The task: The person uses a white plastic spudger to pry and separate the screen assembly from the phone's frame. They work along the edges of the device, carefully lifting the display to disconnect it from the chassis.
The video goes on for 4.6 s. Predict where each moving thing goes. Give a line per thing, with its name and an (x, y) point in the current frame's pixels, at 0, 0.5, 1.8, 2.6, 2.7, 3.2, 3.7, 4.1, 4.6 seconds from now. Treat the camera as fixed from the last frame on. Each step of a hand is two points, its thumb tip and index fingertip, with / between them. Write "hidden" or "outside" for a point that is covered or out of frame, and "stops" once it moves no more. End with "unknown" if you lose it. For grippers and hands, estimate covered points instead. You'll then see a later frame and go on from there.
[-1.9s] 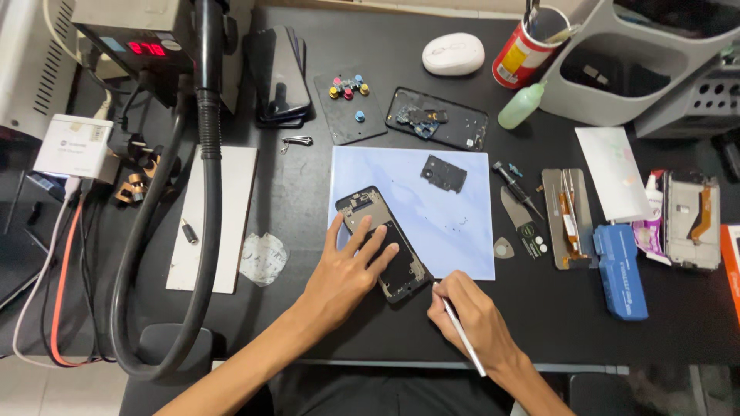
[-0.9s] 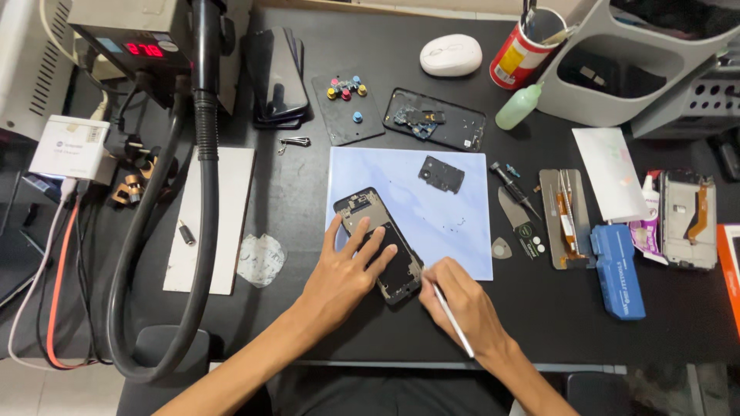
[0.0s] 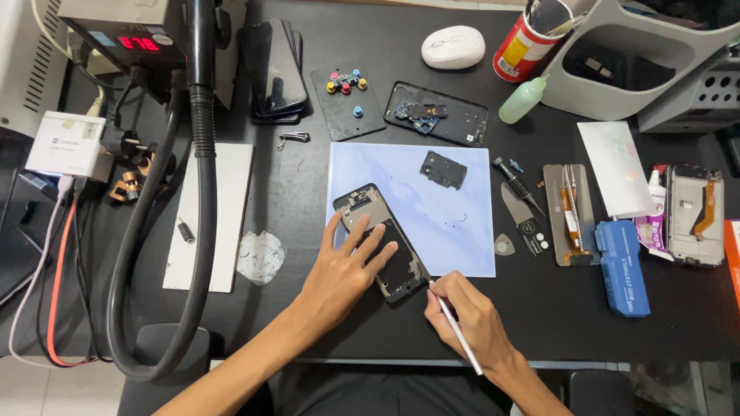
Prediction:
black phone chassis: (380, 244) (380, 244) (380, 244) (379, 244) (378, 244) (378, 246) (383, 256) (384, 262) (384, 263)
white-handled pry tool: (453, 324) (455, 324) (453, 322) (446, 307) (447, 310) (443, 309) (456, 323) (456, 326) (445, 311)
left hand: (371, 272)/(392, 240) (368, 273)/(392, 242) (367, 271)/(393, 242) (367, 273)/(391, 243) (369, 274)/(392, 243) (367, 271)/(388, 241) (372, 281)/(395, 253) (374, 288)/(397, 257) (372, 290)/(397, 258)

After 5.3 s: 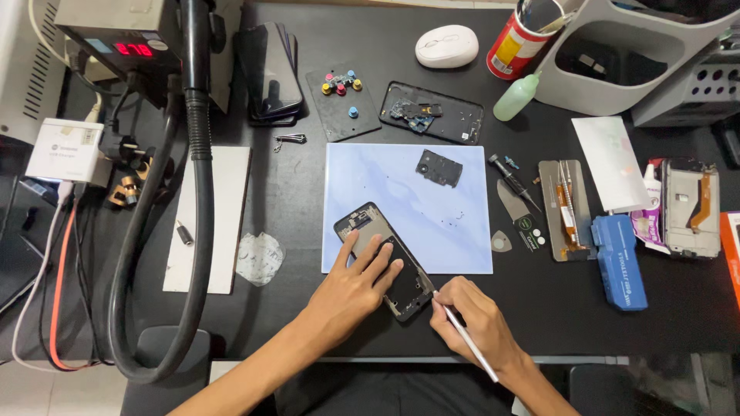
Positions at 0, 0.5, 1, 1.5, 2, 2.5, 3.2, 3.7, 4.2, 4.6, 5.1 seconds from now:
white-handled pry tool: (462, 332) (456, 324) (459, 329) (458, 325) (448, 310) (444, 307) (459, 314) (459, 316) (454, 314) (459, 312) (457, 305)
right hand: (435, 308)/(443, 304) (432, 304)/(439, 297) (434, 305)/(444, 301) (434, 300)/(441, 295) (424, 289)/(433, 284) (423, 288)/(431, 283) (434, 295)/(441, 282) (434, 295)/(443, 286) (432, 291)/(437, 284) (436, 294)/(442, 287) (434, 287)/(440, 281)

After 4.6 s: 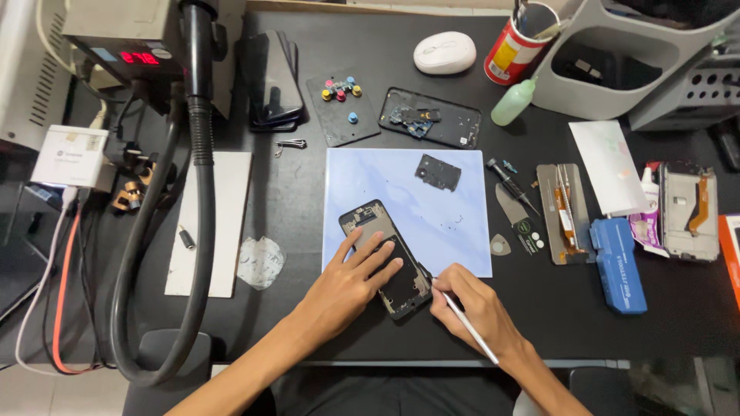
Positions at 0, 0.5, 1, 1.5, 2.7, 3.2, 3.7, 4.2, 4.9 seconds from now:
white-handled pry tool: (459, 313) (457, 306) (456, 311) (454, 313) (452, 326) (449, 316) (445, 309) (445, 310) (449, 314)

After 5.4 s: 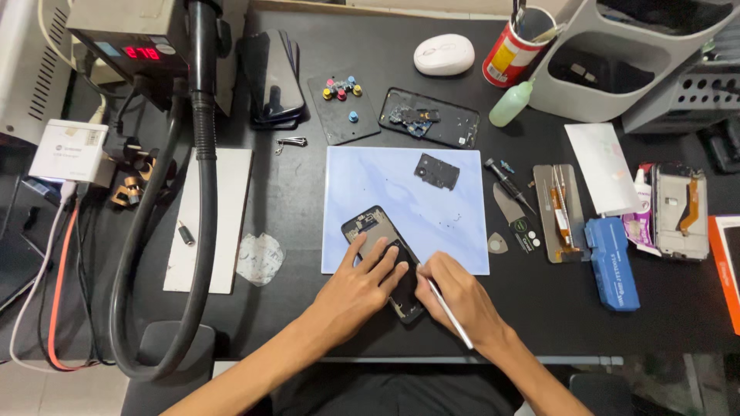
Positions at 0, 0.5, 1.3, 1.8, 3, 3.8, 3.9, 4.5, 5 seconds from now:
black phone chassis: (387, 265) (388, 264) (387, 263) (387, 263) (386, 263) (397, 277) stops
white-handled pry tool: (443, 302) (457, 285) (451, 307) (455, 309) (450, 301) (453, 322) (457, 320) (456, 319) (447, 310)
right hand: (421, 282)/(428, 275) (437, 267)/(442, 258) (427, 286)/(433, 276) (431, 287)/(438, 280) (426, 283)/(432, 272) (430, 302)/(437, 290) (432, 298)/(437, 290) (431, 296)/(438, 287) (424, 288)/(432, 281)

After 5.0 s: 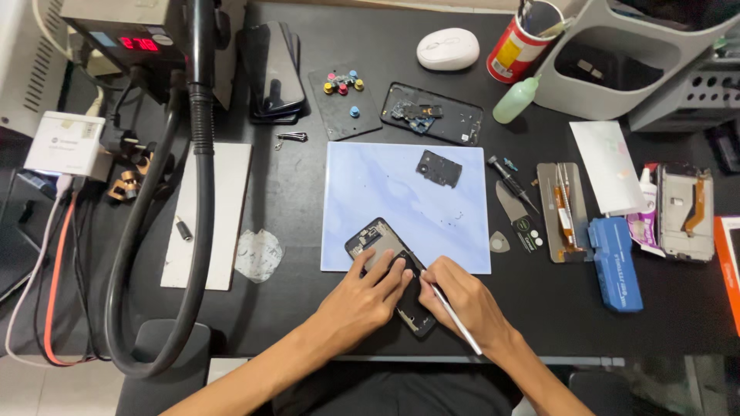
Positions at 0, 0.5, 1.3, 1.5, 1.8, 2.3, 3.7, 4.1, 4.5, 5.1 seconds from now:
black phone chassis: (398, 277) (397, 276) (399, 277) (397, 277) (397, 276) (398, 278) (399, 282) (404, 281) (415, 285) (415, 286)
white-handled pry tool: (449, 309) (449, 308) (454, 309) (443, 298) (446, 299) (445, 297) (441, 290) (442, 258) (448, 260) (443, 263)
left hand: (385, 302)/(404, 268) (385, 303)/(404, 266) (386, 302)/(405, 267) (386, 303)/(405, 268) (386, 301)/(404, 268) (388, 301)/(405, 269) (387, 305)/(406, 272) (396, 302)/(414, 274) (403, 314)/(427, 285) (405, 313)/(427, 287)
right hand: (426, 286)/(433, 280) (424, 285)/(433, 279) (426, 285)/(434, 278) (417, 278)/(427, 272) (420, 278)/(429, 273) (419, 276)/(427, 271) (416, 270)/(423, 265) (409, 251)/(412, 233) (421, 245)/(425, 244) (424, 245)/(436, 247)

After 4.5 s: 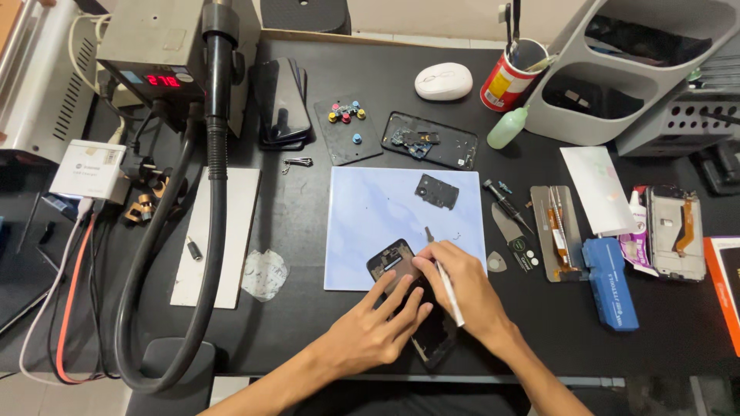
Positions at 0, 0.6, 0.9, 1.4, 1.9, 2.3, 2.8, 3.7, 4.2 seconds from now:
black phone chassis: (414, 303) (413, 304) (413, 305) (411, 302) (415, 308) (411, 295) (397, 289) (384, 268) (384, 272)
white-handled pry tool: (445, 277) (440, 281) (436, 282) (451, 277) (478, 270) (465, 279) (483, 285) (472, 322) (456, 315)
left hand: (403, 331)/(425, 303) (404, 330)/(425, 304) (403, 333)/(424, 306) (400, 332)/(424, 304) (400, 328)/(427, 310) (399, 321)/(425, 298) (389, 307)/(408, 288) (373, 291)/(400, 269) (372, 295)/(398, 272)
right hand: (418, 263)/(423, 262) (422, 264)/(433, 265) (419, 268)/(431, 267) (435, 256)/(437, 257) (449, 243)/(448, 263) (433, 263)/(429, 271) (451, 268)/(435, 281) (450, 305)/(451, 292) (438, 300)/(442, 288)

